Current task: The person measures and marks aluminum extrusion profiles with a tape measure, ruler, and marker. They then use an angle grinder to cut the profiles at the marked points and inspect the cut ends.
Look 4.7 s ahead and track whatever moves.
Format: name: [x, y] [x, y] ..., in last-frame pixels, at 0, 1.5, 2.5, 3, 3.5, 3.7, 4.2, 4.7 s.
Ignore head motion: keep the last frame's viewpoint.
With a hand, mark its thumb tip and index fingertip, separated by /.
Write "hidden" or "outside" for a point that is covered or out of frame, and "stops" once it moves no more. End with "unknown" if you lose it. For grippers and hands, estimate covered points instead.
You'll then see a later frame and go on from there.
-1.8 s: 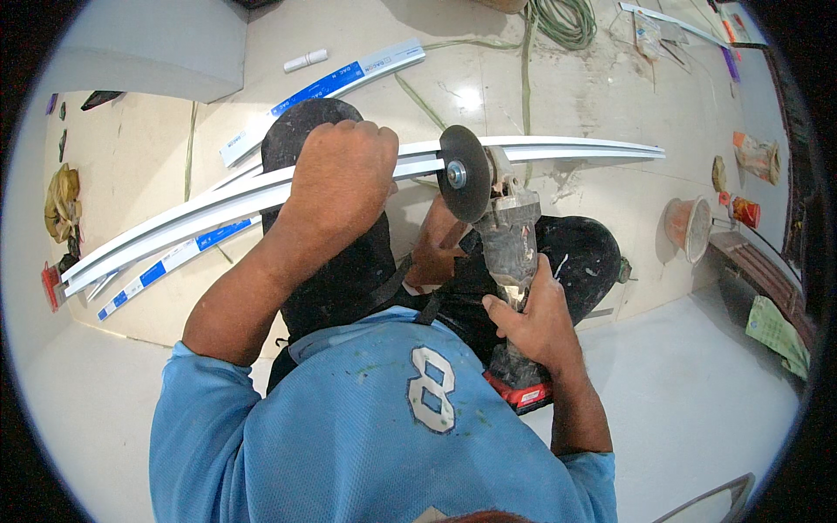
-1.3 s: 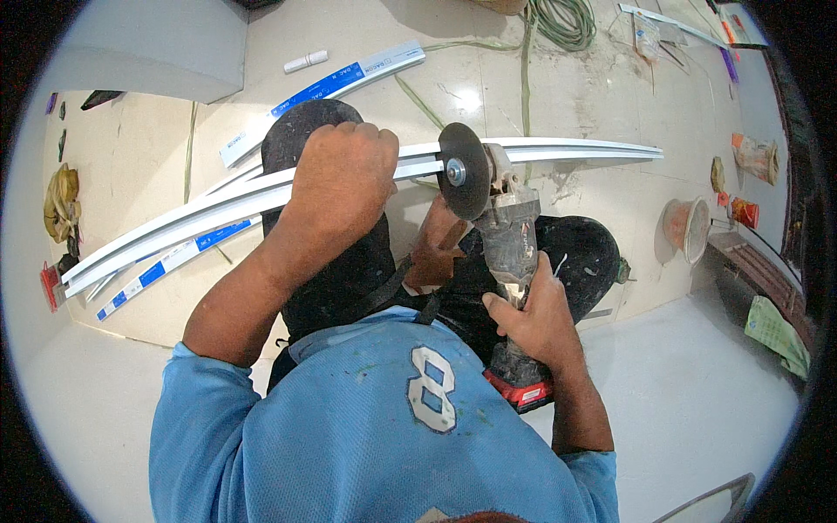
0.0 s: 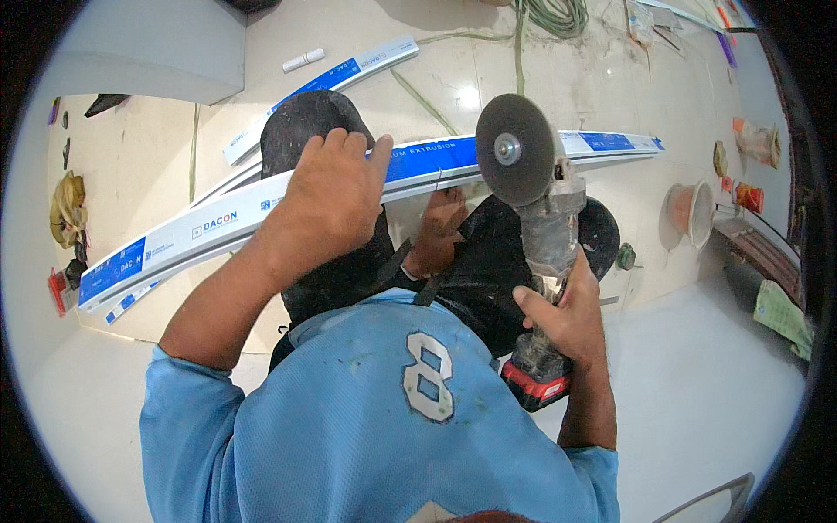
cordless angle grinder: [548, 242] [509, 243] [505, 241] stops
long aluminum profile with blue film: [255, 209] [254, 177] [256, 181] [257, 185] [258, 186] stops
left hand: [363, 198]/[366, 163] [361, 160]/[364, 135] [365, 166]/[364, 136] [365, 168]/[366, 140] [367, 170]/[369, 142] stops
right hand: [517, 290]/[541, 257] [493, 291]/[520, 262] stops

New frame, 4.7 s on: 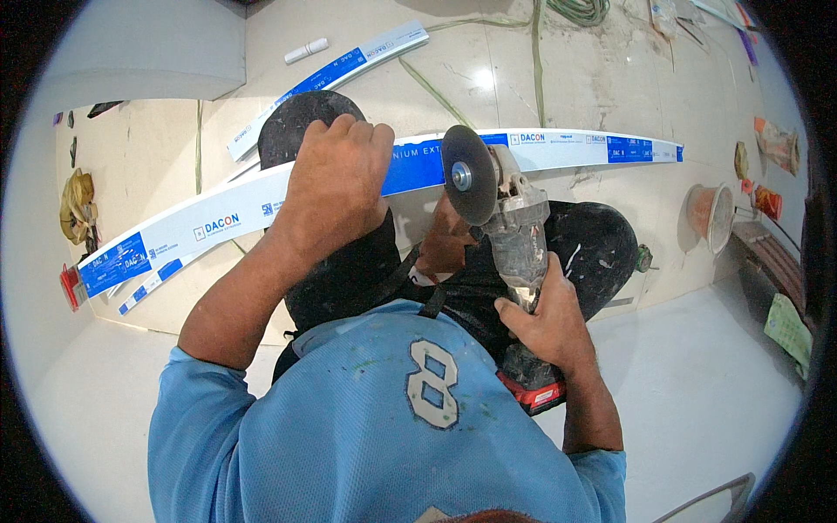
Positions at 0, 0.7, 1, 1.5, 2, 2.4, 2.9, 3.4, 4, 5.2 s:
cordless angle grinder: [518, 248] [518, 243] [519, 240] [521, 240] [525, 231] [524, 246] [566, 225] [509, 186] [497, 177] [501, 173]
long aluminum profile with blue film: [256, 205] [257, 205] [256, 205] [256, 205] [256, 207] [257, 206] [215, 94] [293, 123] [314, 123] [316, 130]
left hand: [369, 179]/[373, 154] [368, 188]/[374, 154] [366, 187]/[374, 154] [366, 187]/[374, 154] [369, 197]/[377, 155] [367, 186]/[375, 152] [343, 81]/[346, 48] [398, 122]/[390, 88] [412, 119]/[408, 91] [415, 123]/[412, 97]
right hand: [500, 302]/[531, 267] [502, 299]/[532, 263] [502, 295]/[532, 263] [502, 295]/[534, 265] [504, 286]/[534, 255] [505, 301]/[535, 268] [514, 272]/[549, 232] [482, 214]/[504, 200] [482, 207]/[499, 193] [487, 207]/[505, 192]

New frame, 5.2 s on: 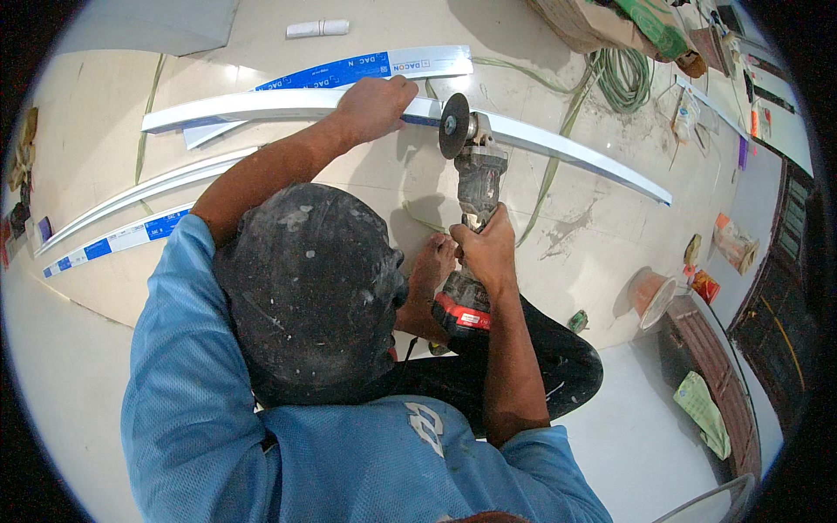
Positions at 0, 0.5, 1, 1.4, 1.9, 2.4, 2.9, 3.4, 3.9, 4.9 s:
cordless angle grinder: [479, 196] [478, 197] [479, 197] [481, 196] [481, 196] [484, 199] [578, 225] [669, 362] [546, 294] [553, 290]
long aluminum profile with blue film: [290, 105] [291, 106] [292, 107] [294, 107] [294, 107] [297, 104] [274, 91] [325, 95] [140, 215] [742, 388]
left hand: [397, 126]/[403, 97] [398, 126]/[404, 97] [402, 124]/[405, 97] [403, 125]/[407, 99] [405, 125]/[409, 100] [409, 122]/[413, 95] [395, 106]/[401, 70] [356, 154]/[363, 42] [286, 209]/outside unknown
right hand: [457, 229]/[477, 218] [458, 228]/[481, 216] [459, 227]/[483, 216] [459, 225]/[485, 214] [460, 226]/[486, 216] [463, 230]/[488, 220] [540, 255]/[551, 239] [651, 377]/[659, 345] [534, 293]/[530, 294] [535, 287]/[539, 284]

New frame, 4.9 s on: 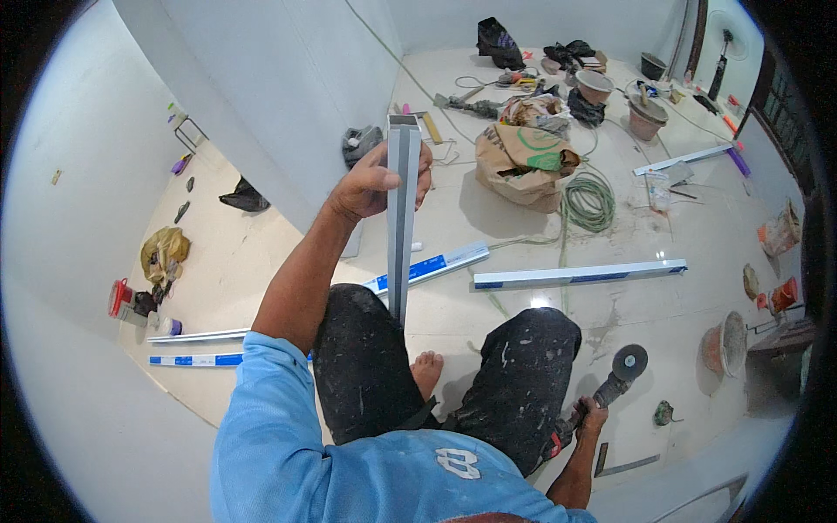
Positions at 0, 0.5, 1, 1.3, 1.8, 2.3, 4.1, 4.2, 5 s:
cordless angle grinder: [604, 395] [657, 336] [611, 304] [569, 298] [562, 292] [558, 294] [606, 418] [607, 415] [619, 415]
long aluminum profile with blue film: [402, 216] [473, 254] [462, 231] [446, 243] [452, 250] [448, 252] [346, 269] [347, 269] [377, 269]
left hand: [395, 183]/[425, 163] [493, 229]/[517, 207] [456, 268]/[486, 231] [440, 282]/[479, 237] [442, 292]/[478, 248] [435, 293]/[478, 250] [352, 255]/[373, 234] [352, 255]/[372, 234] [375, 294]/[380, 262]
right hand: [585, 397]/[592, 396] [628, 353]/[662, 341] [612, 330]/[650, 303] [585, 323]/[618, 295] [583, 316]/[612, 289] [579, 317]/[609, 285] [598, 410]/[595, 411] [600, 410]/[597, 411] [620, 409]/[614, 415]

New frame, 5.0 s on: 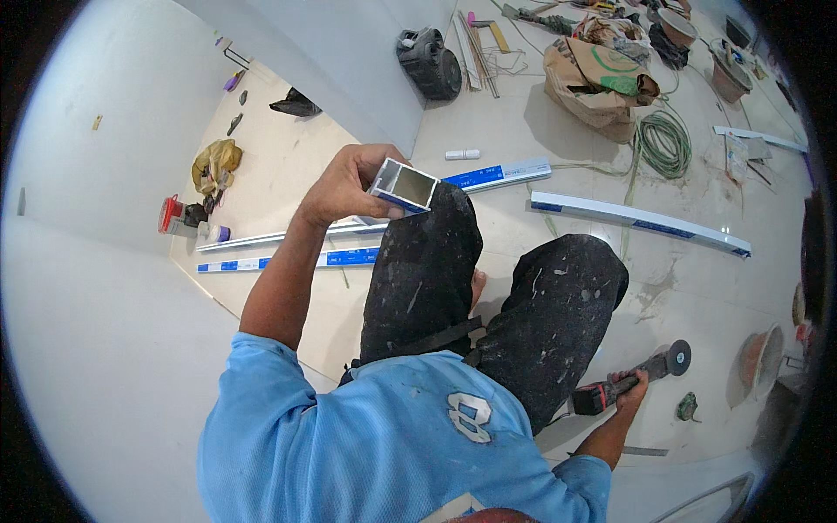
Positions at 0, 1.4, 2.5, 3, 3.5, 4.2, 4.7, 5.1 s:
long aluminum profile with blue film: [400, 191] [383, 119] [505, 170] [519, 159] [512, 159] [514, 146] [514, 145] [520, 152]
short aluminum offcut: hidden [585, 346] [683, 230] [660, 35] [602, 79] [595, 108] [607, 109] [610, 115]
left hand: [395, 220]/[405, 182] [327, 62]/[342, 46] [493, 164]/[499, 137] [525, 135]/[537, 99] [519, 157]/[529, 101] [529, 150]/[531, 79] [523, 126]/[526, 78] [529, 139]/[530, 89]
right hand: [640, 369]/[633, 373] [587, 350]/[600, 357] [681, 236]/[702, 214] [632, 26]/[653, 0] [580, 100]/[594, 62] [589, 129]/[599, 82] [595, 122]/[607, 94] [623, 97]/[604, 89]

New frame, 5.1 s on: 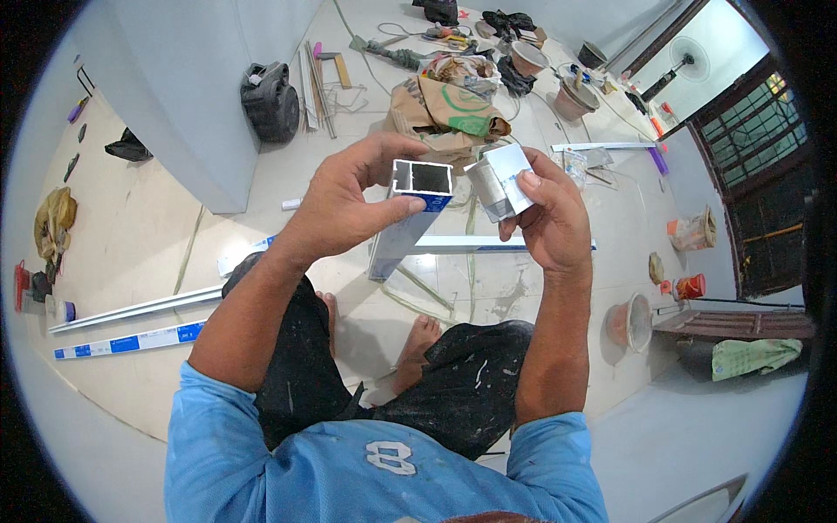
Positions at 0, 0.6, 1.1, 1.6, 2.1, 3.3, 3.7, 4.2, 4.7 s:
short aluminum offcut: [501, 182] [507, 181] [504, 186] [502, 183] [504, 185] [502, 193] [506, 195] [524, 206] [519, 205]
left hand: [418, 210]/[420, 153] [414, 214]/[419, 171] [414, 211]/[419, 165] [415, 208]/[418, 156] [415, 202]/[416, 152] [414, 203]/[418, 150] [413, 199]/[417, 145] stops
right hand: [526, 172]/[497, 154] [537, 179]/[506, 167] [536, 178]/[502, 161] [536, 178]/[497, 160] [532, 178]/[502, 162] [532, 179]/[502, 163] [537, 178]/[493, 161] stops

